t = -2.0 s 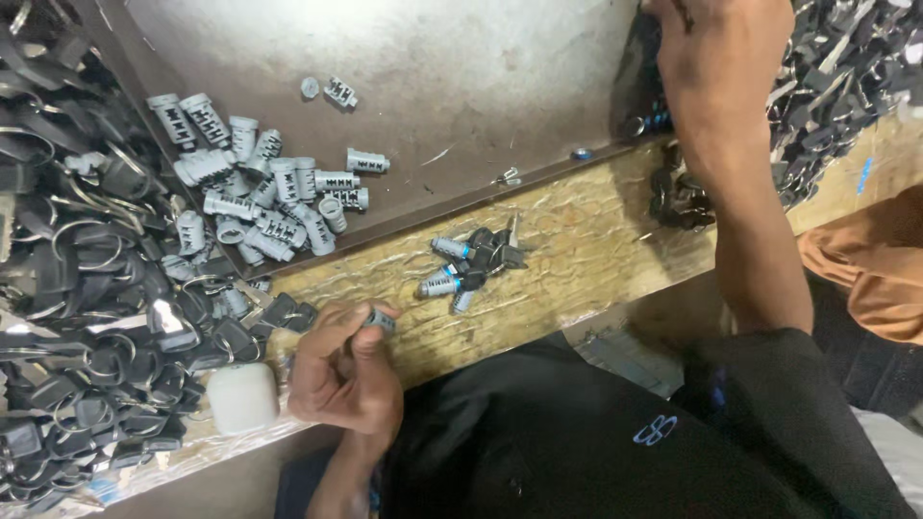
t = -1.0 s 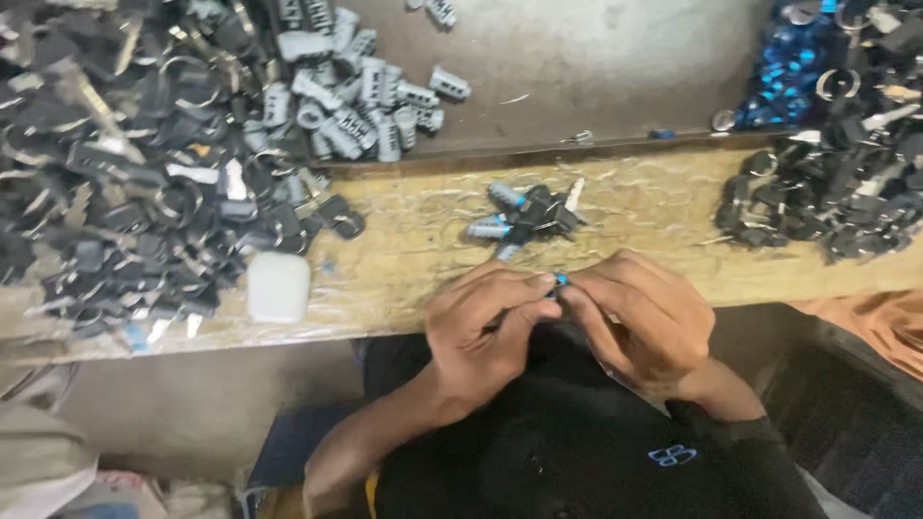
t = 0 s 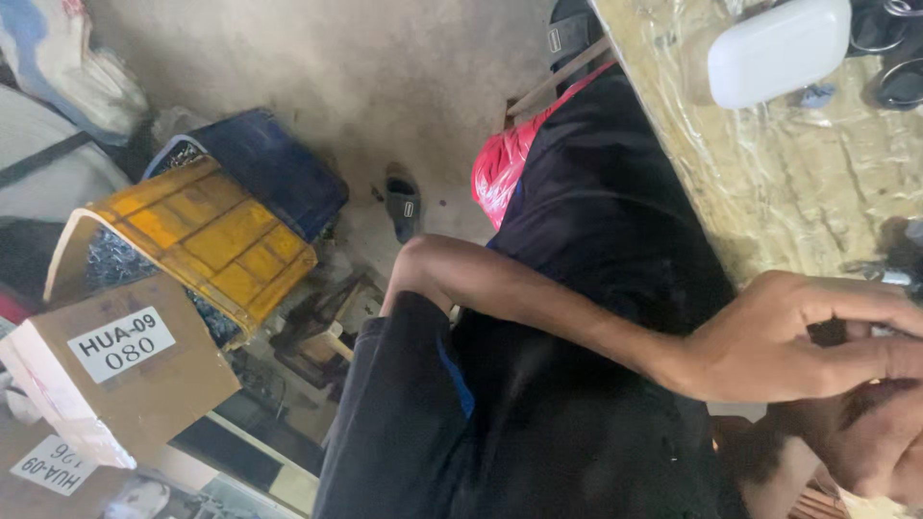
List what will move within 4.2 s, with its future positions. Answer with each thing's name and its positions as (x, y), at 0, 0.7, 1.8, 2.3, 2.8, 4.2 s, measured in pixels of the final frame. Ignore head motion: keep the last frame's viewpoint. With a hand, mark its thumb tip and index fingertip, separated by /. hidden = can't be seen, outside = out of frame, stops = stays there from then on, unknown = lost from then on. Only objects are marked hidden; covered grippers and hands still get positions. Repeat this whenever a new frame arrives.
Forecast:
grey lock cylinder: hidden hidden (886, 257) (886, 257) (886, 257) (848, 253)
blue metal lock cap: hidden hidden (914, 262) (914, 262) (914, 262) (865, 250)
left hand: (906, 361)/outside (898, 272)/(895, 268) unknown
right hand: (812, 352)/(842, 355) (902, 337)/(897, 353) (825, 296)/(826, 289) (830, 301)/(834, 288) (833, 294)/(835, 284) (831, 289)/(837, 279)

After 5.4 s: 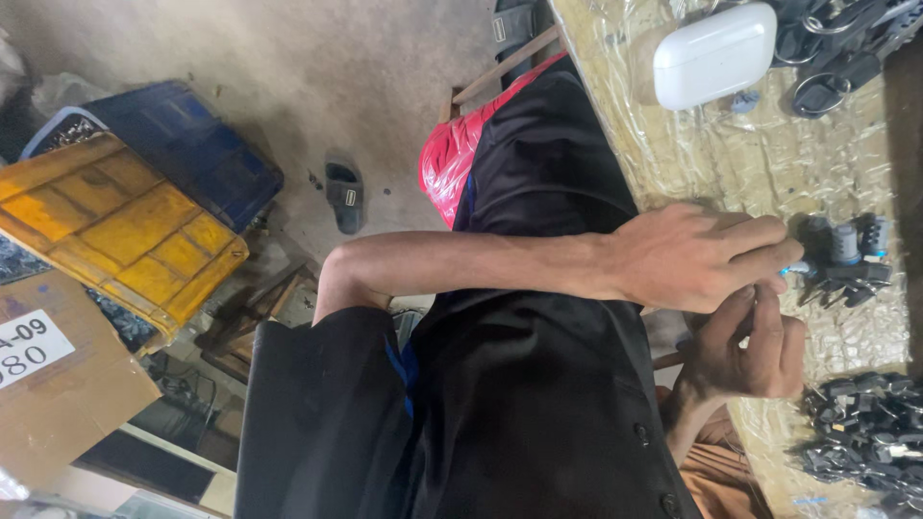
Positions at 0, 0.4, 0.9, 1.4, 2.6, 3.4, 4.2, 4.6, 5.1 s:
grey lock cylinder: hidden hidden hidden hidden hidden (729, 248) (707, 236) (722, 228) (733, 258)
blue metal lock cap: (785, 271) (783, 271) (783, 272) (793, 254) (771, 263) (744, 250) (727, 240) (738, 232) (753, 263)
black-headed keys on a ring: hidden hidden hidden hidden hidden hidden (817, 402) (820, 333) (813, 314)
left hand: (744, 280)/(789, 250) (743, 279)/(786, 251) (749, 279)/(786, 250) (780, 270)/(793, 241) (751, 285)/(779, 244) (738, 254)/(759, 241) (734, 238)/(728, 224) (748, 238)/(735, 228) (772, 270)/(738, 258)
right hand: (760, 288)/(767, 279) (758, 291)/(768, 280) (754, 296)/(764, 282) (788, 482)/(798, 423) (638, 346)/(622, 303) (820, 417)/(837, 406) (803, 401)/(805, 398) (788, 340)/(815, 307) (796, 318)/(816, 333)

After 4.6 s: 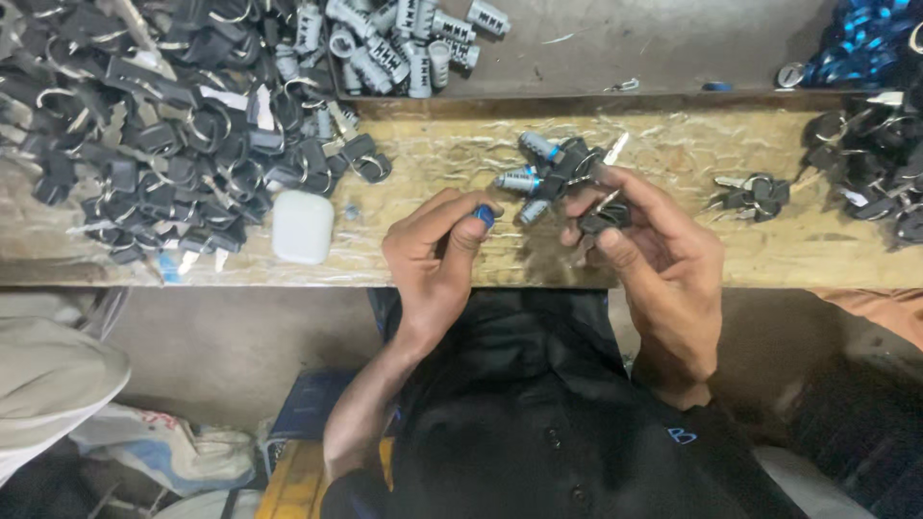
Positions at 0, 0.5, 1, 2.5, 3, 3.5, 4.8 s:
grey lock cylinder: (480, 219) (482, 249) (482, 249) (474, 180) (453, 158) stops
blue metal lock cap: (485, 215) (485, 244) (490, 247) hidden (471, 168) stops
black-headed keys on a ring: (606, 216) (551, 234) (537, 235) hidden (488, 178) stops
tiny metal lock shutter: hidden hidden hidden hidden (551, 238) (510, 194) (552, 296)
left hand: (486, 216)/(492, 206) (473, 251)/(498, 233) (490, 245)/(492, 227) (508, 224)/(507, 179) (537, 238)/(553, 236) (504, 191)/(502, 192) (540, 289)/(541, 291)
right hand: (605, 238)/(607, 186) (562, 235)/(586, 230) (535, 243)/(562, 255) outside (591, 257)/(573, 228) outside (573, 307)/(566, 290)

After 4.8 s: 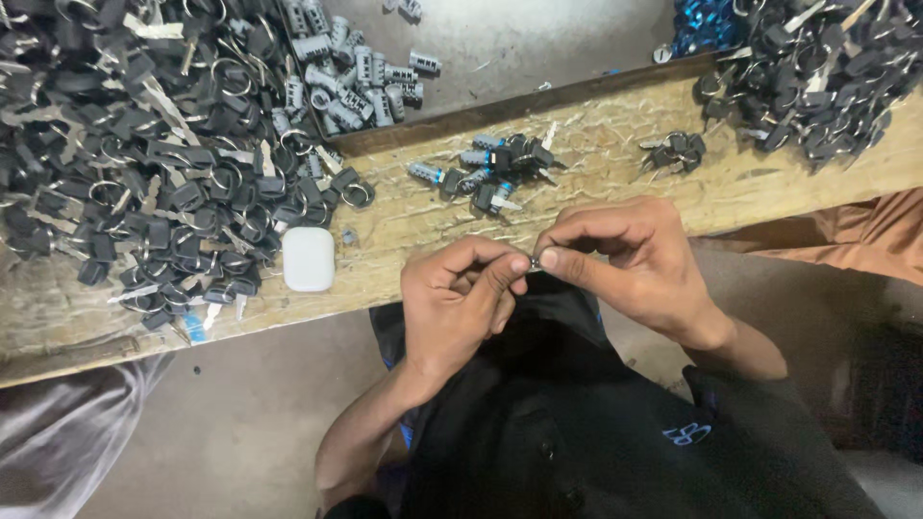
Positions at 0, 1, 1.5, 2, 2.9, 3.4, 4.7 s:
tiny metal lock shutter: (532, 264) (453, 216) (460, 216) (446, 209) (484, 212) (488, 203) (489, 206)
left hand: (521, 261)/(523, 264) (449, 218)/(448, 222) (455, 218)/(454, 215) (442, 211)/(446, 212) (481, 223)/(492, 214) (493, 213)/(504, 204) (480, 218)/(482, 207)
right hand: (551, 265)/(543, 255) outside unknown

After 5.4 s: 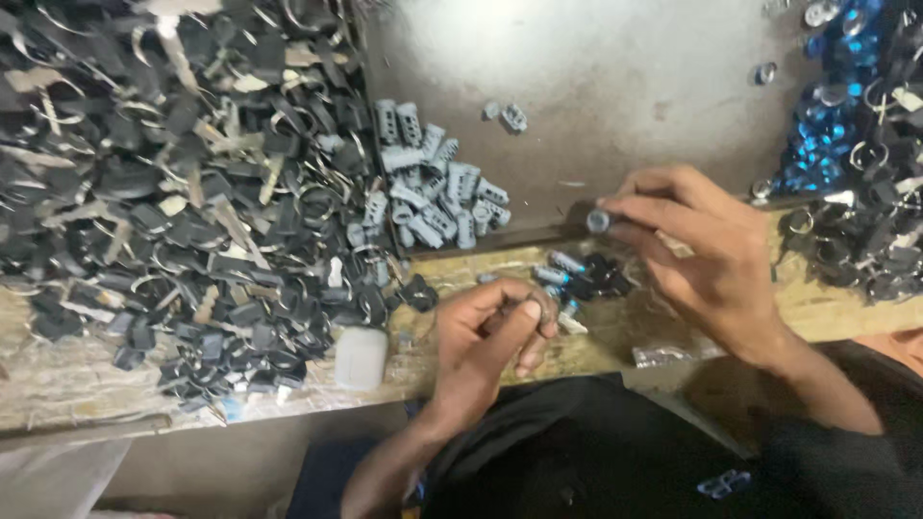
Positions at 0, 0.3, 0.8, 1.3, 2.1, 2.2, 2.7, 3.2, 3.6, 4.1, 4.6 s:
grey lock cylinder: (598, 221) (613, 333) (608, 344) (607, 342) (600, 362) (593, 358) (586, 331) (584, 352) (591, 353) stops
tiny metal lock shutter: (541, 303) (588, 326) (592, 335) hidden hidden hidden hidden hidden hidden hidden hidden
left hand: (533, 308)/(547, 316) (575, 321)/(582, 332) (582, 333)/(586, 341) (587, 338)/(581, 339) (569, 361)/(574, 350) (584, 365)/(563, 344) (560, 324)/(561, 321) (562, 323)/(565, 328) (562, 340)/(566, 342) (572, 337)/(573, 339) (573, 344)/(568, 344)
right hand: (608, 223)/(603, 189) (614, 338)/(620, 308) (618, 336)/(593, 314) (630, 337)/(594, 313) (600, 346)/(584, 321) (587, 350)/(579, 323) (583, 333)/(579, 302) (594, 344)/(581, 329) (596, 346)/(582, 329) (599, 341)/(588, 323) (605, 346)/(587, 330)

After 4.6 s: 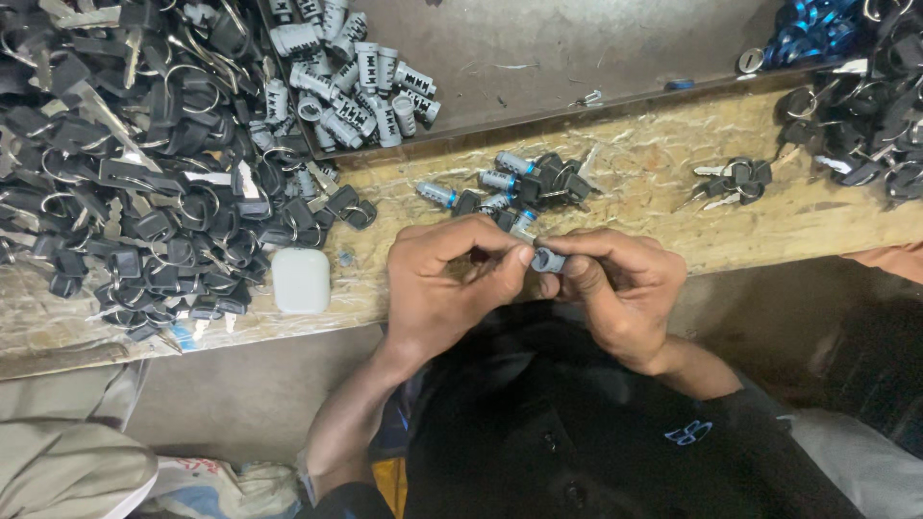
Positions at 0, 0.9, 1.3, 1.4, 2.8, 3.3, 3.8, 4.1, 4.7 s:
grey lock cylinder: (548, 261) (557, 280) (551, 267) (551, 266) (453, 241) (443, 235) (531, 259) (490, 257) (461, 240)
blue metal lock cap: hidden hidden hidden hidden outside outside (598, 24) (587, 15) outside
left hand: (526, 254)/(522, 255) (531, 271)/(533, 281) (529, 259)/(525, 269) (530, 260)/(528, 272) (447, 238)/(442, 223) (437, 234)/(432, 217) (527, 257)/(521, 243) (488, 257)/(480, 243) (456, 242)/(446, 229)
right hand: (567, 258)/(550, 244) (578, 273)/(560, 265) (574, 263)/(554, 255) (574, 262)/(552, 252) unknown

